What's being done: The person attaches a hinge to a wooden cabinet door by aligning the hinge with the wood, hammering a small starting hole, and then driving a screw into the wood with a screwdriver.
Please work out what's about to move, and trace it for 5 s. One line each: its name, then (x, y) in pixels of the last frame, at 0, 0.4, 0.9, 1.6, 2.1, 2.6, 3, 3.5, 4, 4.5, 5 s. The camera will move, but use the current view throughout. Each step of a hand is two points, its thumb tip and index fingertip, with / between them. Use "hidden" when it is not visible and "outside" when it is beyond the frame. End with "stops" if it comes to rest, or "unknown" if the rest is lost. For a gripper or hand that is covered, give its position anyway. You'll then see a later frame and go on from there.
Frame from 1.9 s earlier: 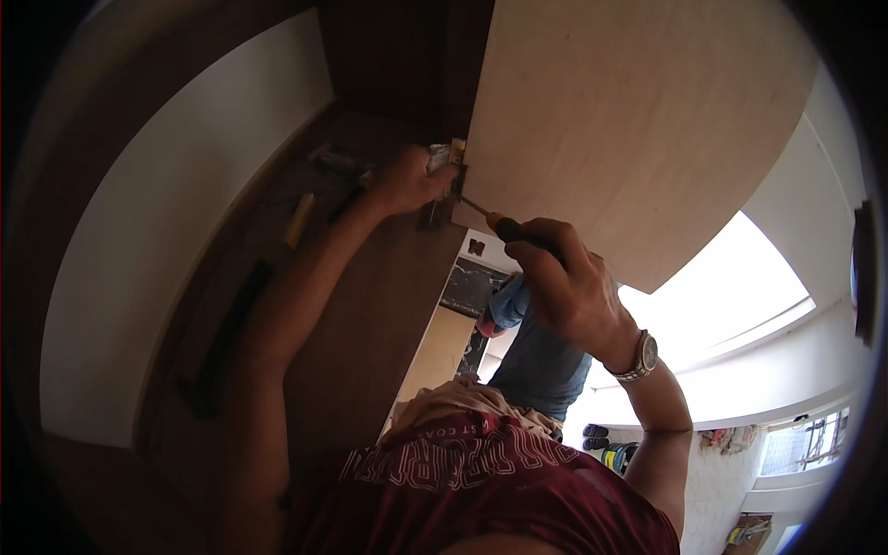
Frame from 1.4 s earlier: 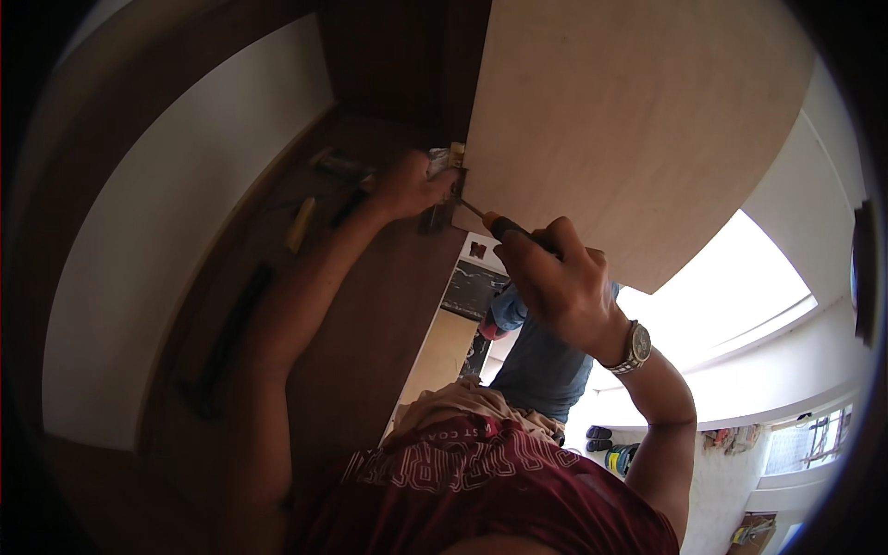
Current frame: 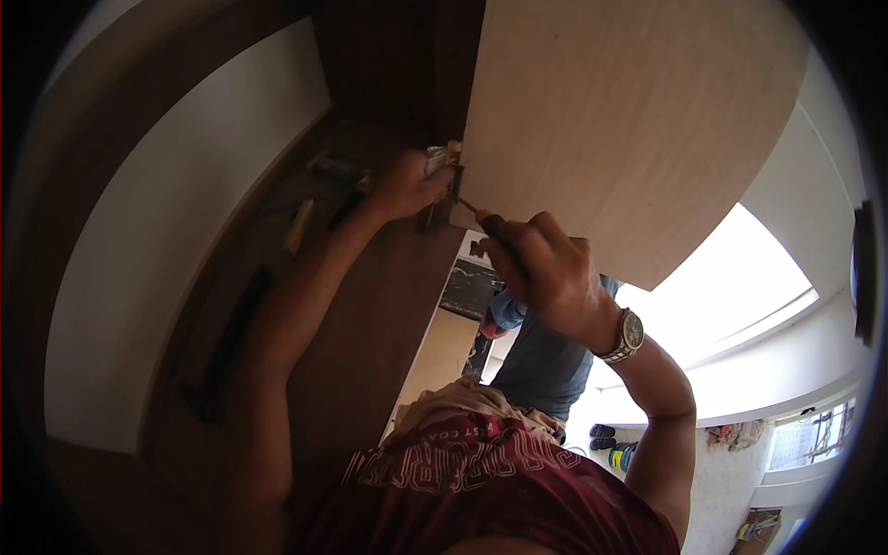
black and orange screwdriver: (495, 229) (494, 225) (486, 228) (393, 252) (362, 270) stops
light wooden cabinet door: (635, 115) (635, 115) (635, 115) (635, 115) (649, 112) (670, 80) (693, 77) (668, 74) (661, 74) (651, 91) (644, 96)
small clear plastic packet with yellow label: (443, 157) (442, 157) (444, 156) (443, 158) (445, 159) (447, 159) (450, 184) (458, 156) (464, 158) (466, 148) (467, 150)
left hand: (452, 174)/(440, 180) (452, 172)/(440, 180) (453, 173)/(442, 179) (454, 174)/(443, 177) (456, 176)/(449, 178) (457, 181)/(452, 176) (455, 195)/(445, 194) (464, 176)/(454, 168) (467, 170)/(453, 162) (469, 164)/(456, 163) (469, 165)/(457, 155)
right hand: (505, 259)/(497, 239) (503, 250)/(510, 225) (494, 259)/(503, 239) (415, 291)/(388, 264) (731, 198)/(741, 196) (727, 185)/(724, 185) (739, 234)/(734, 223) (736, 212)/(730, 200) (741, 197)/(733, 191) (739, 195)/(740, 192) (740, 190)/(742, 188)

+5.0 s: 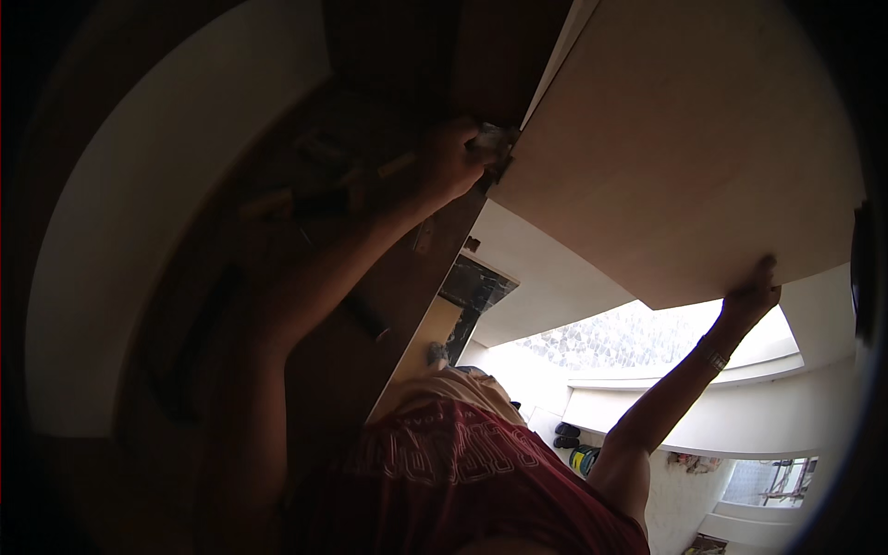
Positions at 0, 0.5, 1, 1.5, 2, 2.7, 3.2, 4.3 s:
light wooden cabinet door: (701, 132) (699, 127) (698, 122) (697, 125) (686, 126) (689, 127) (685, 125) (682, 123)
right hand: (767, 252)/(767, 246) (774, 242)/(767, 231) (775, 239)/(769, 229) (774, 241)/(771, 229) (766, 237)/(760, 228) stops

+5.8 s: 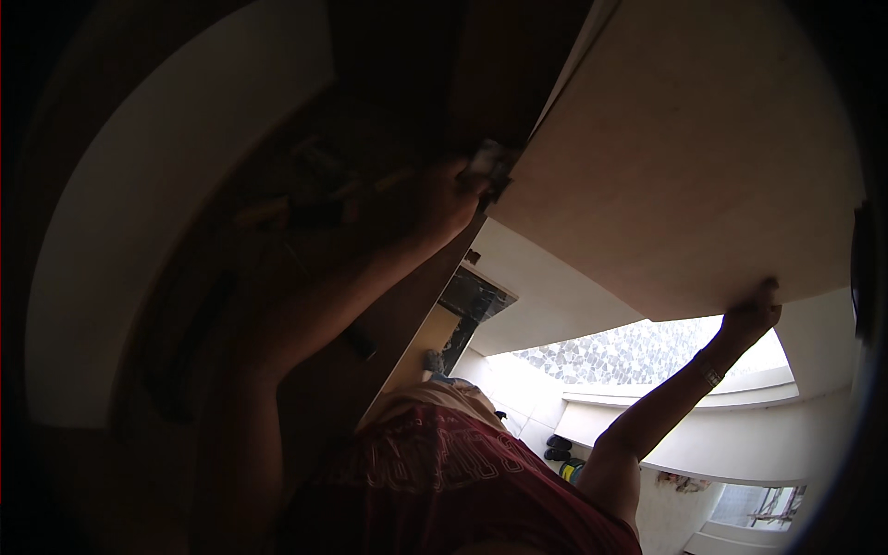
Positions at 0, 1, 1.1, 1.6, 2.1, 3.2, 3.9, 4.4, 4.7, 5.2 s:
light wooden cabinet door: (701, 146) (689, 167) (688, 163) (693, 166) (691, 160) (690, 157) (696, 141) (707, 129) (705, 123) (743, 65)
left hand: (487, 181)/(477, 175) (497, 170)/(487, 156) (491, 172)/(481, 160) (495, 183)/(486, 165) (490, 177)/(479, 163) (490, 190)/(494, 194) (487, 189)/(488, 192) (490, 186)/(494, 185) (490, 193)/(495, 191) (484, 186)/(495, 173)
right hand: (774, 281)/(760, 269) (769, 275)/(778, 266) (767, 272)/(773, 264) (764, 280)/(769, 272) (769, 273)/(768, 263) (776, 267)/(771, 259) (774, 251)/(771, 243) (777, 245)/(775, 239) (779, 240)/(775, 231) (768, 233)/(768, 220)

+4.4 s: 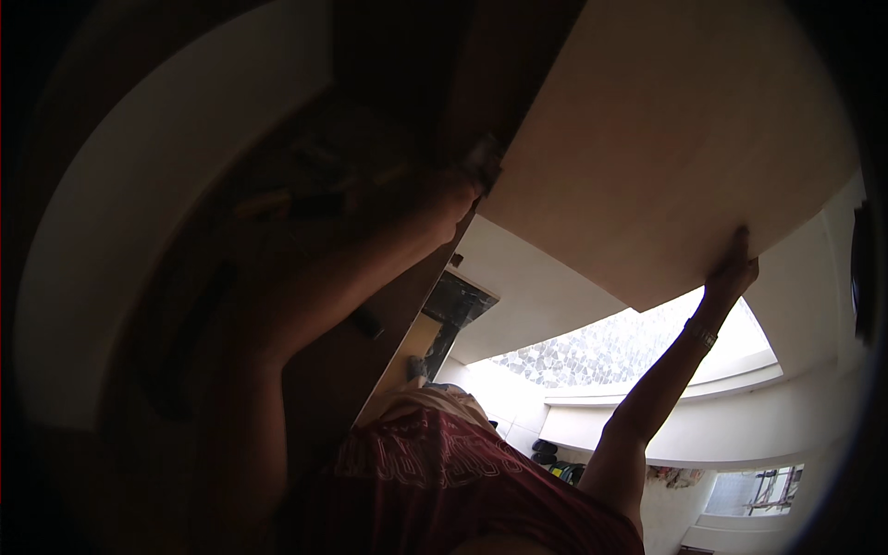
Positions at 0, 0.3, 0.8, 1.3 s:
light wooden cabinet door: (676, 128) (674, 122) (709, 70) (692, 118)
left hand: (478, 186)/(482, 184) (477, 193)/(482, 191) (472, 185)/(482, 174) (472, 186)/(466, 193)
right hand: (746, 227)/(745, 224) (747, 221)/(744, 216) (736, 216)/(736, 206) (746, 225)/(745, 224)

